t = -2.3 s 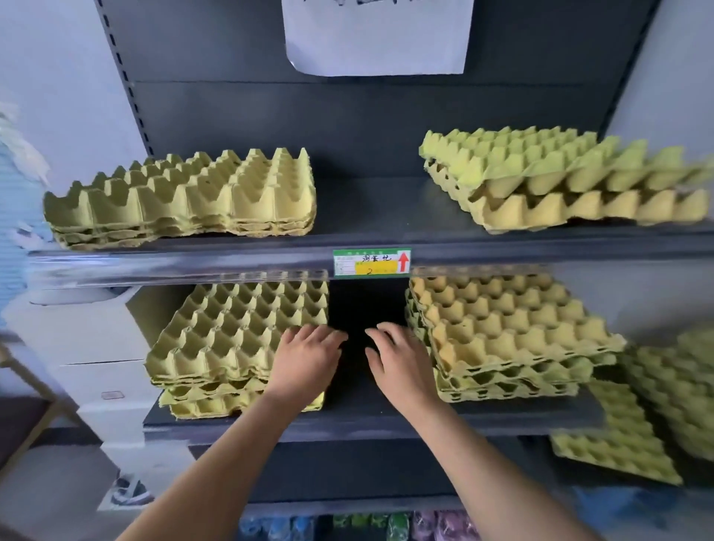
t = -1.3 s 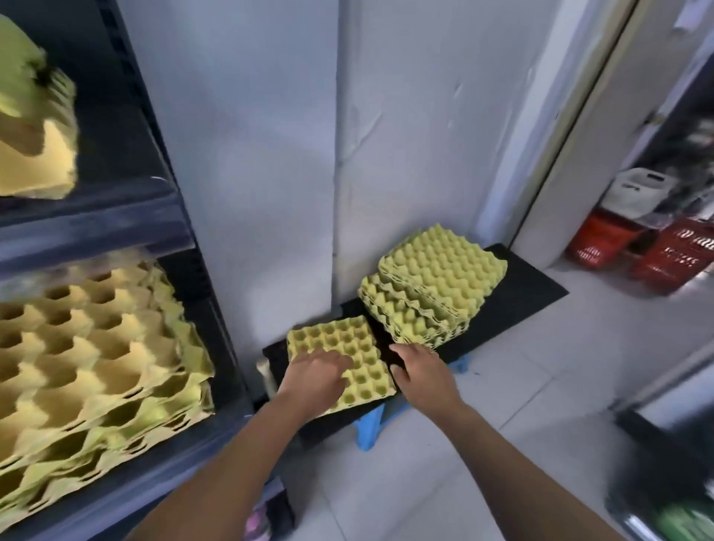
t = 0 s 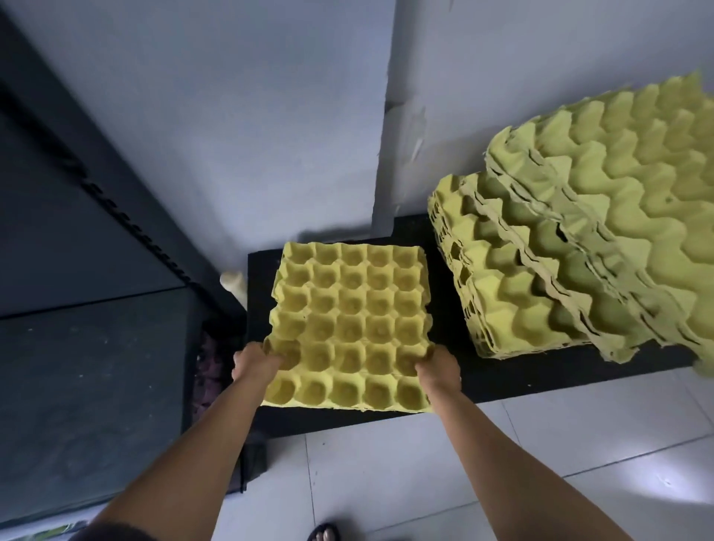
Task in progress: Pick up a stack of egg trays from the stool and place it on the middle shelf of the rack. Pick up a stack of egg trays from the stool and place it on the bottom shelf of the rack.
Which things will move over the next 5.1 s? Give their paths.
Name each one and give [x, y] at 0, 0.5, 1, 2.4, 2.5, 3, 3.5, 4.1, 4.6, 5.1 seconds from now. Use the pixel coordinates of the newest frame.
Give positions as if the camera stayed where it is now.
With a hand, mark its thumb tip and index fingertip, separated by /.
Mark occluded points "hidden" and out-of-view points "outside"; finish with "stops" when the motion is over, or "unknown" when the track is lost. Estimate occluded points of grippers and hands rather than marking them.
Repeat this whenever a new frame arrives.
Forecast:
stack of yellow-green egg trays: [349, 326] [356, 306] [349, 231] hidden hidden hidden hidden hidden hidden hidden
left hand: [290, 359]/[271, 357] [262, 348]/[248, 334] [177, 306]/[154, 279] unknown
right hand: [421, 363]/[424, 357] [441, 347]/[441, 339] [532, 280]/[524, 262] unknown

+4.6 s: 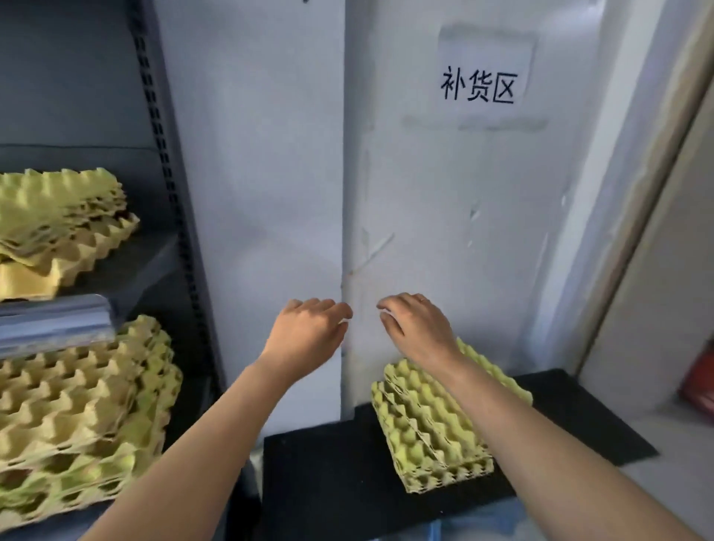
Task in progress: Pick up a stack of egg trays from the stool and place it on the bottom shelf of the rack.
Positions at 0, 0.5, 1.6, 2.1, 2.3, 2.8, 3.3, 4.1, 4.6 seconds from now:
stack of yellow-green egg trays: [463, 385] [463, 385] [455, 401] [403, 382] [381, 383] [268, 405] [124, 398] [53, 408] [63, 390]
left hand: [341, 322]/[343, 323] [428, 353]/[430, 344] [430, 383]/[410, 386] [394, 367]/[363, 362] [373, 375]/[337, 365] [246, 415]/[200, 388] [168, 492]/[183, 414] [12, 429]/[9, 417] [87, 376]/[90, 376]
right hand: [384, 311]/[380, 306] [464, 357]/[458, 347] [480, 368]/[485, 369] [448, 350]/[447, 336] [434, 355]/[435, 332] [350, 367]/[349, 330] [224, 346]/[233, 319] [114, 361]/[129, 337] [148, 358]/[152, 343]

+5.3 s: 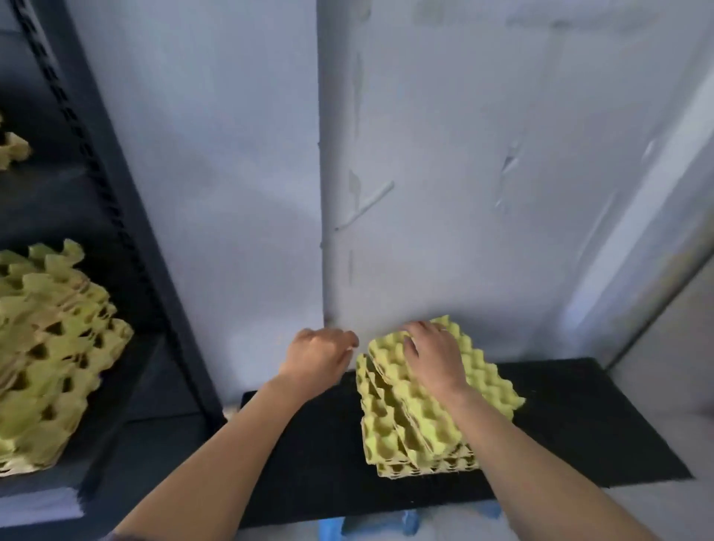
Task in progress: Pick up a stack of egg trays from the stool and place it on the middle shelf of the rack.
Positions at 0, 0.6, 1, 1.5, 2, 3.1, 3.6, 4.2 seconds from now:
stack of yellow-green egg trays: [444, 382] [444, 382] [443, 380] [442, 375] [428, 315] outside outside outside
left hand: [348, 344]/[355, 341] [430, 363]/[431, 354] [419, 385]/[405, 360] [422, 409]/[398, 396] [391, 360]/[369, 342] outside outside outside
right hand: [406, 338]/[400, 328] [485, 361]/[482, 352] [482, 373]/[482, 360] [477, 376]/[487, 371] [468, 327]/[474, 314] [182, 115]/[196, 75] outside outside

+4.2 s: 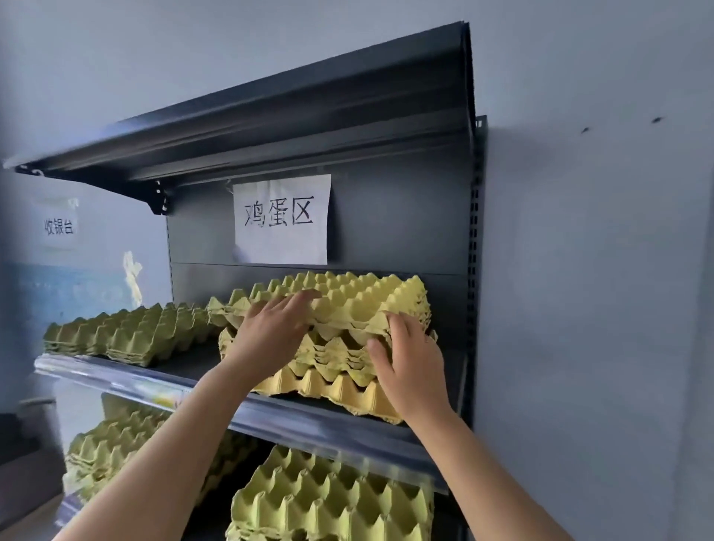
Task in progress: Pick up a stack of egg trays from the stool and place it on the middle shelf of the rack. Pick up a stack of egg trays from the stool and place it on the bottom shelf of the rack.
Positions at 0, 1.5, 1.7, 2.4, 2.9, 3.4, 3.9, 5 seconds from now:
stack of yellow-green egg trays: [329, 299] [316, 300] [309, 291] stops
left hand: [306, 321]/[316, 288] [376, 315]/[374, 298] [477, 332]/[478, 328] outside outside outside outside unknown
right hand: [369, 334]/[378, 316] [400, 341]/[409, 314] [493, 357]/[489, 335] outside outside outside outside outside

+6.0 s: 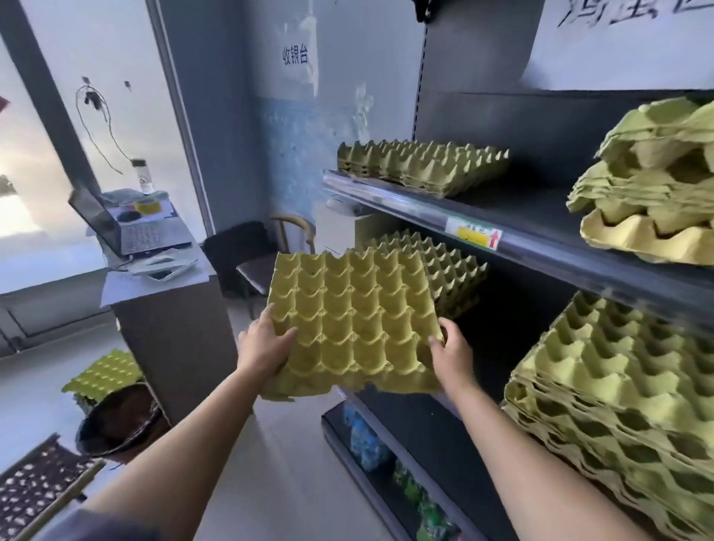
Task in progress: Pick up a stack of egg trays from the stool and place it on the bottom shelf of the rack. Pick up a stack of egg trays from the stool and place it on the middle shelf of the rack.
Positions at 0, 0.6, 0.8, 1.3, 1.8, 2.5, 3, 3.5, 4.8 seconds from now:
stack of yellow-green egg trays: [351, 321] [394, 252] [398, 245] [394, 255] [401, 257] stops
left hand: [294, 327]/[274, 303] [377, 264]/[390, 238] [385, 252]/[399, 235] [383, 268]/[397, 255] [457, 285]/[464, 283] outside unknown
right hand: [433, 336]/[436, 319] [452, 261]/[467, 256] [443, 251]/[456, 247] [431, 281]/[437, 265] [487, 301]/[497, 298] outside unknown

